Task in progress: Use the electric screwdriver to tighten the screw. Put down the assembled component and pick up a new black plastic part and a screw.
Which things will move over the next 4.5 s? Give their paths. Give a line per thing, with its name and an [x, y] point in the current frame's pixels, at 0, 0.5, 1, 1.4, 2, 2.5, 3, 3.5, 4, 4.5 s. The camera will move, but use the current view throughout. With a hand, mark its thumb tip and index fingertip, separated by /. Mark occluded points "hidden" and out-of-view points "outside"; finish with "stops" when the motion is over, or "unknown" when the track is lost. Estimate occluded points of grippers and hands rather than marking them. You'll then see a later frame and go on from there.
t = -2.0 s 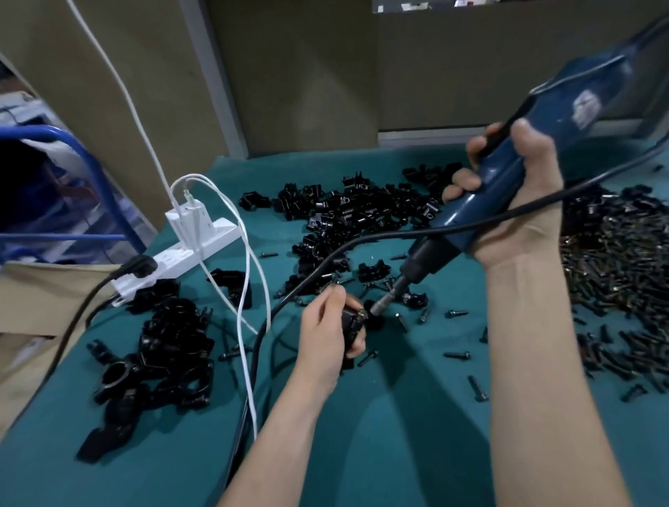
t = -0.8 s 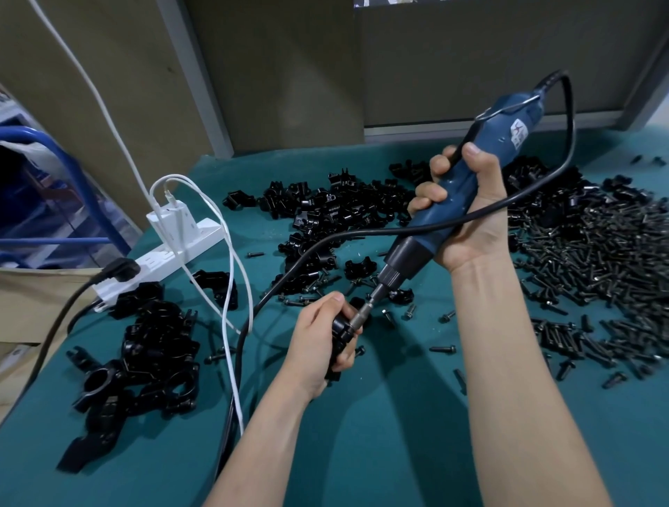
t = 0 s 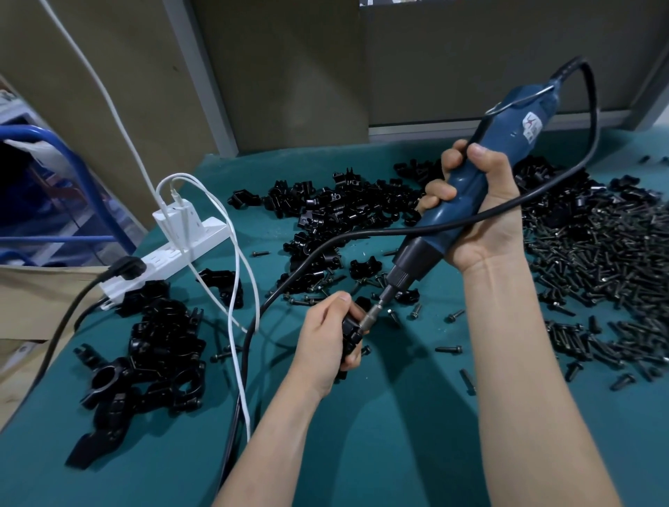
blue electric screwdriver: [467, 186] [467, 190] [493, 210] [487, 211] [472, 215] [474, 217] [467, 255] [455, 267] stops
assembled black plastic clamp: [349, 337] [353, 337] [357, 335] [352, 329] [350, 327] [350, 327] [351, 324] [354, 327] [368, 329] [376, 339]
left hand: [344, 297]/[358, 325] [349, 297]/[359, 325] [368, 322]/[379, 310] [364, 293]/[376, 309] [359, 289]/[369, 311] [357, 294]/[373, 311] [358, 291]/[375, 305] [358, 296]/[372, 301] [368, 305]/[383, 308] [371, 308]/[401, 317]
right hand: [459, 150]/[456, 149] [460, 151]/[456, 154] [503, 160]/[499, 172] [493, 161]/[492, 173] [478, 166]/[475, 180] [478, 169]/[474, 182] [466, 215]/[463, 225] [495, 229]/[504, 219] [373, 302]/[394, 344] [407, 314]/[404, 315]

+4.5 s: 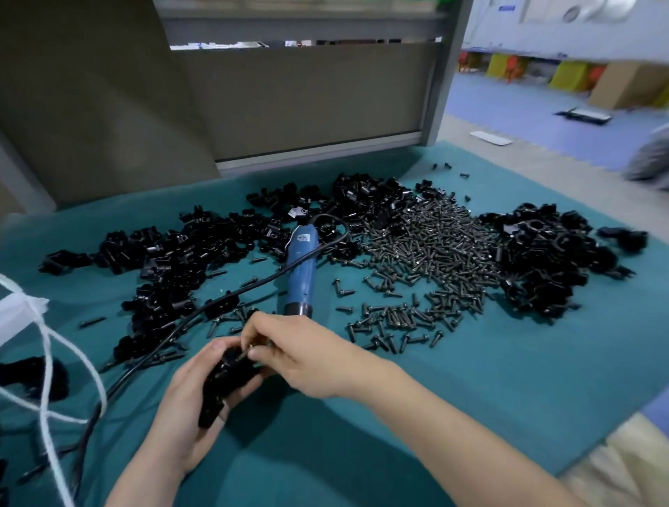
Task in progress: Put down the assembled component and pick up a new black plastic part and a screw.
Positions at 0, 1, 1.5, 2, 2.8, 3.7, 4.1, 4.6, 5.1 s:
assembled black plastic clamp: [228, 376] [242, 386] [256, 383] [252, 372] [217, 359] [213, 349] [221, 351] [222, 353] [227, 356]
dark metal screw: hidden hidden hidden hidden hidden [413, 208] [326, 259] [236, 335] [232, 338]
left hand: [220, 346]/[251, 346] [247, 350]/[263, 357] [262, 355]/[276, 361] [271, 373]/[276, 356] [210, 348]/[226, 323] [218, 346]/[228, 325] [237, 349]/[239, 326] [240, 349]/[239, 331] [252, 354]/[247, 340]
right hand: [253, 342]/[253, 343] [257, 353]/[259, 347] [266, 355]/[259, 345] [267, 356]/[273, 351] [410, 229]/[408, 226] [416, 203]/[411, 205] [333, 263]/[328, 259] [241, 330]/[231, 332] [238, 333]/[217, 331]

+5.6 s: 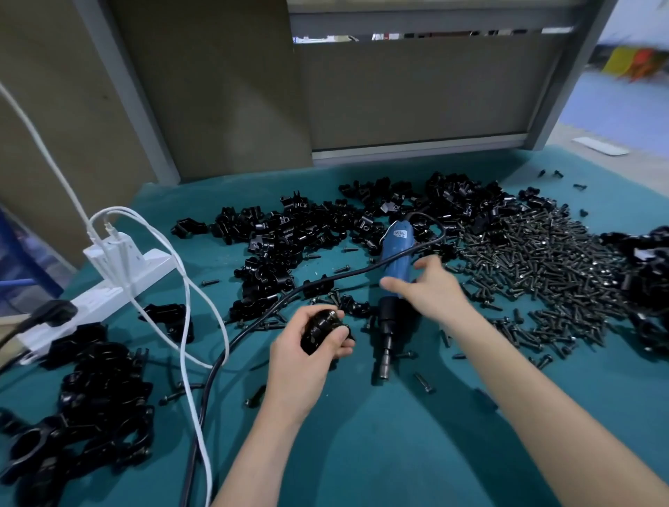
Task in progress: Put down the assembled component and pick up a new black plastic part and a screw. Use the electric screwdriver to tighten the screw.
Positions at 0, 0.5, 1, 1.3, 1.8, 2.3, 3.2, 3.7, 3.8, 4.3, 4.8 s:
blue electric screwdriver: [394, 277] [428, 184] [461, 185] [445, 189] [427, 206] [417, 209] [428, 215] [446, 222] [444, 226] [424, 231] [422, 227]
assembled black plastic clamp: [320, 330] [316, 328] [315, 322] [320, 330] [325, 340] [320, 339] [315, 343] [314, 351] [315, 348] [311, 344] [313, 350]
left hand: [340, 327]/[344, 314] [334, 323]/[332, 307] [333, 318]/[335, 303] [340, 327]/[340, 306] [349, 339]/[349, 330] [341, 340]/[343, 333] [312, 322]/[329, 328] [320, 326]/[334, 329] [321, 321]/[331, 322] [336, 316]/[323, 331] [318, 319]/[320, 334]
right hand: [380, 279]/[411, 270] [396, 185]/[417, 169] [496, 132]/[462, 124] [465, 130]/[438, 142] [433, 154]/[423, 165] [413, 162]/[412, 168] [449, 170]/[420, 177] [484, 163]/[448, 180] [493, 173]/[445, 184] [466, 176]/[421, 193] [464, 180]/[421, 186]

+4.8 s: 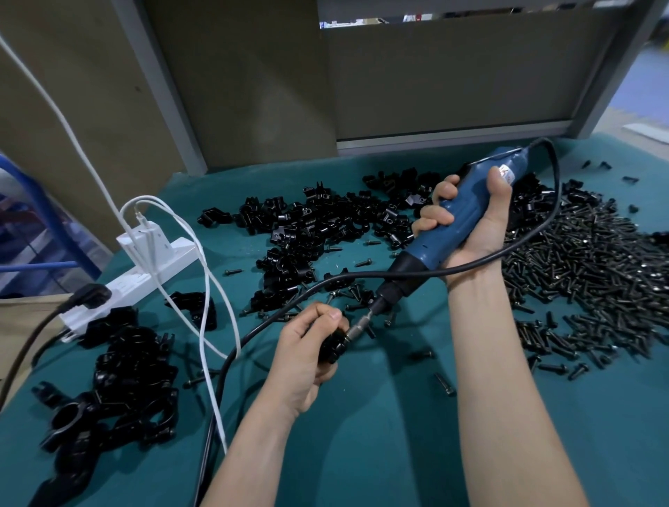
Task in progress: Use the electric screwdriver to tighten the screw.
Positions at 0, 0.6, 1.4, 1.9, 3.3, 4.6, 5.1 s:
blue electric screwdriver: [451, 225] [444, 226] [437, 225] [430, 224] hidden hidden hidden
assembled black plastic clamp: [331, 345] [330, 345] [324, 343] [319, 342] hidden [208, 383] [113, 278]
left hand: [337, 313]/[338, 330] [338, 311]/[339, 331] [327, 308]/[335, 326] [319, 306]/[332, 326] unknown
right hand: [500, 173]/[450, 179] [487, 174]/[442, 184] [483, 176]/[437, 181] [475, 174]/[431, 178] unknown

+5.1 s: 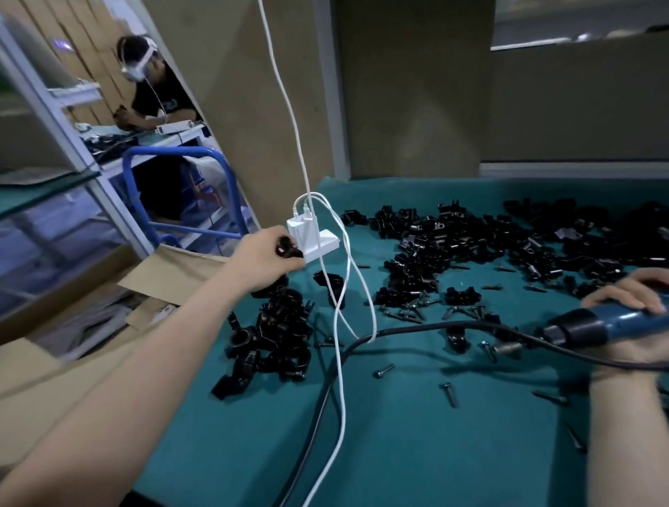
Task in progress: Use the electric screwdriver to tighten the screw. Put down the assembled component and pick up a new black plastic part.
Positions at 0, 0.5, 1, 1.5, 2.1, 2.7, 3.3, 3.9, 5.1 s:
blue electric screwdriver: hidden [613, 310] [562, 323] [563, 320] [581, 320] stops
black plastic clamp half: hidden hidden [490, 238] [481, 233] [473, 219] [490, 240] [481, 234] [491, 244] [555, 222]
left hand: [304, 262]/[292, 252] [356, 213]/[358, 217] [496, 245]/[495, 229] [489, 245]/[487, 236] [478, 217]/[493, 210] [499, 229]/[503, 231] [496, 216]/[486, 228] [500, 242]/[508, 233] [565, 235]/[575, 214]

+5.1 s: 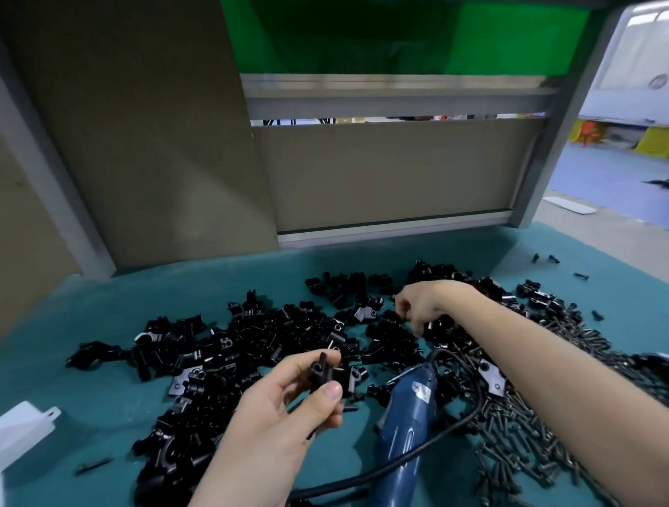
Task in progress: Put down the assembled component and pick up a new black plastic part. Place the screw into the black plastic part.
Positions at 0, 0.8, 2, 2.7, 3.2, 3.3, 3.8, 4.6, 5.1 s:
black plastic clamp half: [328, 377] [374, 373] outside outside outside outside outside outside outside
black plastic clamp half: [403, 309] [463, 367] outside outside outside outside outside outside outside
left hand: [342, 403]/[349, 356] [398, 413]/[406, 344] outside outside outside outside outside outside outside
right hand: [411, 333]/[400, 317] [476, 370]/[437, 321] outside outside outside outside outside outside outside

